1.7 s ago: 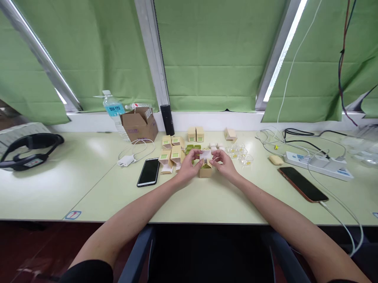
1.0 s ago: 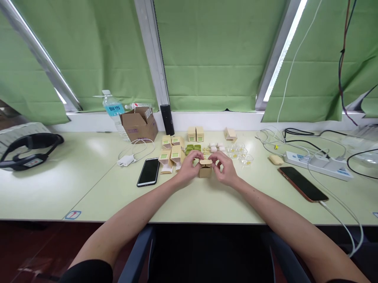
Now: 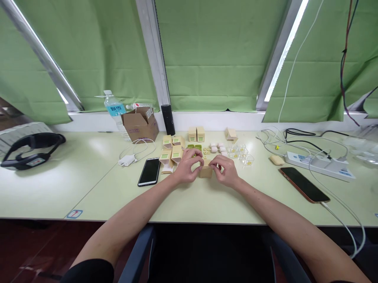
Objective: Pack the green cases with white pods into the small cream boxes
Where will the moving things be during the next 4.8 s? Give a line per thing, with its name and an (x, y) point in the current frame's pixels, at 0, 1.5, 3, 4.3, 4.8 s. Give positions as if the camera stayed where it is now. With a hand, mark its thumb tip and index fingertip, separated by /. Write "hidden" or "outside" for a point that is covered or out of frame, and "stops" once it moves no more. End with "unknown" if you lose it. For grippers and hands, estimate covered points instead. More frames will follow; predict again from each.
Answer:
small cream box: (206, 169) (208, 163) (213, 156) (208, 133) (207, 132)
left hand: (200, 167)/(202, 167) (195, 164)/(204, 160) (193, 161)/(200, 157) (195, 163)/(203, 158) (195, 164)/(203, 162)
right hand: (212, 166)/(210, 169) (214, 159)/(214, 157) (217, 158)/(216, 146) (211, 141)/(208, 136) (212, 136)/(210, 133)

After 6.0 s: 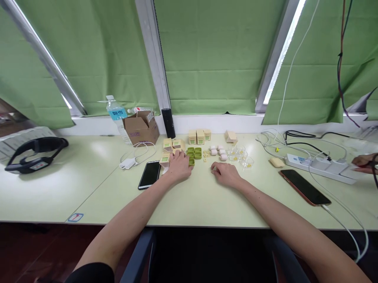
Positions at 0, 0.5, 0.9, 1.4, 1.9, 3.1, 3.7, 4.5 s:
green case: (191, 163) (192, 162) (193, 159) (195, 159) (201, 160) (205, 165) (206, 166) (205, 161)
left hand: (192, 167)/(189, 162) (191, 165)/(191, 158) (192, 163)/(195, 154) (196, 164)/(196, 155) (201, 166)/(202, 156) (204, 168)/(208, 155) (205, 170)/(208, 159) (202, 163)/(204, 156)
right hand: (215, 172)/(212, 171) (211, 169)/(204, 164) (208, 168)/(204, 165) (213, 166)/(210, 164) (213, 161)/(209, 160) (210, 164)/(206, 166) (210, 165)/(205, 167) (209, 167)/(208, 157)

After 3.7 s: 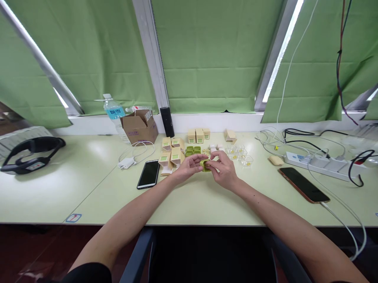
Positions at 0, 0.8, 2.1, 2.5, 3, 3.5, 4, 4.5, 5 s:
green case: (206, 165) (204, 160) (208, 157) (206, 160) (206, 159) (205, 158) (206, 158) (205, 157) (200, 153)
small gold ring: (206, 164) (204, 159) (203, 155) hidden hidden hidden hidden hidden hidden
left hand: (204, 169)/(208, 158) (202, 162)/(203, 154) (200, 157)/(199, 153) (207, 166)/(206, 154) (206, 164)/(206, 154) (206, 164)/(206, 153) (206, 164)/(205, 154) (206, 164)/(204, 154) (199, 157)/(196, 150)
right hand: (209, 163)/(205, 166) (209, 166)/(207, 156) (210, 162)/(208, 151) (208, 164)/(206, 153) (208, 163)/(204, 160) (209, 163)/(204, 161) (208, 163)/(203, 162) (209, 162)/(203, 161) (216, 156)/(215, 146)

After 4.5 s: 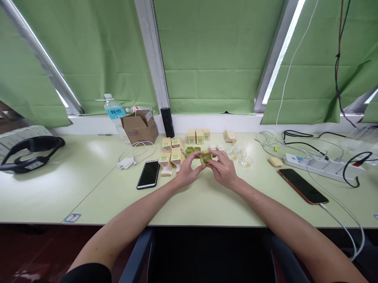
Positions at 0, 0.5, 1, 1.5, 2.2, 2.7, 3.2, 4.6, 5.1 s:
white pod: hidden hidden (223, 156) (221, 152) (209, 158) (209, 159) (208, 159) (206, 164) (206, 163)
left hand: (206, 165)/(204, 155) (199, 158)/(197, 150) (199, 156)/(197, 149) (200, 155)/(200, 149) (204, 160)/(203, 152) (205, 162)/(204, 154) (208, 167)/(205, 153) (207, 164)/(207, 155) (207, 165)/(208, 154)
right hand: (209, 163)/(203, 162) (216, 157)/(215, 146) (225, 159)/(222, 156) (220, 154)/(221, 151) (208, 159)/(207, 156) (208, 161)/(206, 159) (207, 159)/(205, 160) (207, 166)/(205, 162) (208, 166)/(203, 161)

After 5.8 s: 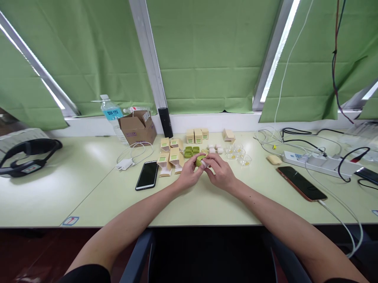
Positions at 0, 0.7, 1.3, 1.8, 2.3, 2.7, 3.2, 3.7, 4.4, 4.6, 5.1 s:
green case: (200, 160) (199, 162) (198, 161) (201, 159) (192, 154) (193, 154) (193, 151) (201, 158) (204, 166) stops
small gold ring: hidden hidden hidden hidden hidden hidden hidden (199, 154) (203, 162) stops
white pod: (204, 164) (203, 163) (201, 162) (204, 159) (197, 154) (197, 154) (197, 153) (203, 163) hidden hidden hidden
clear plastic cup: (245, 160) (245, 160) (245, 160) (245, 160) (245, 160) (241, 162) (203, 170) stops
left hand: (206, 163)/(206, 155) (209, 167)/(208, 156) (206, 163)/(206, 162) (203, 163)/(207, 158) (194, 154)/(197, 148) (194, 154)/(197, 148) (194, 155)/(195, 146) (201, 162)/(201, 150) (203, 167)/(205, 157) (203, 167)/(205, 157) (205, 171)/(205, 159)
right hand: (207, 167)/(201, 162) (207, 166)/(200, 158) (206, 166)/(199, 157) (207, 164)/(202, 153) (241, 156)/(238, 155) (244, 166)/(241, 165) (207, 175)/(204, 174) (211, 158)/(209, 153) (212, 158)/(210, 155) (211, 160)/(209, 157) (211, 162)/(208, 158)

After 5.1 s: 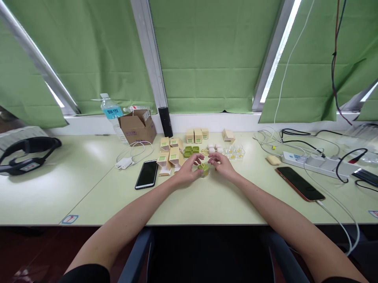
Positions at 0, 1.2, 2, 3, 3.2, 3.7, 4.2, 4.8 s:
small cream box: (174, 156) (176, 151) (189, 144) (204, 149) (204, 150) (207, 150) (204, 149) (204, 150)
left hand: (205, 170)/(205, 159) (185, 158)/(178, 153) (187, 152)/(187, 145) (200, 162)/(201, 153) (200, 161)/(201, 154) (202, 169)/(204, 148) (201, 161)/(199, 152) (201, 160)/(199, 153)
right hand: (211, 161)/(208, 158) (207, 169)/(207, 164) (207, 166)/(202, 155) (207, 162)/(204, 151) (206, 161)/(204, 152) (210, 156)/(209, 148) (207, 161)/(204, 152) (205, 165)/(203, 152)

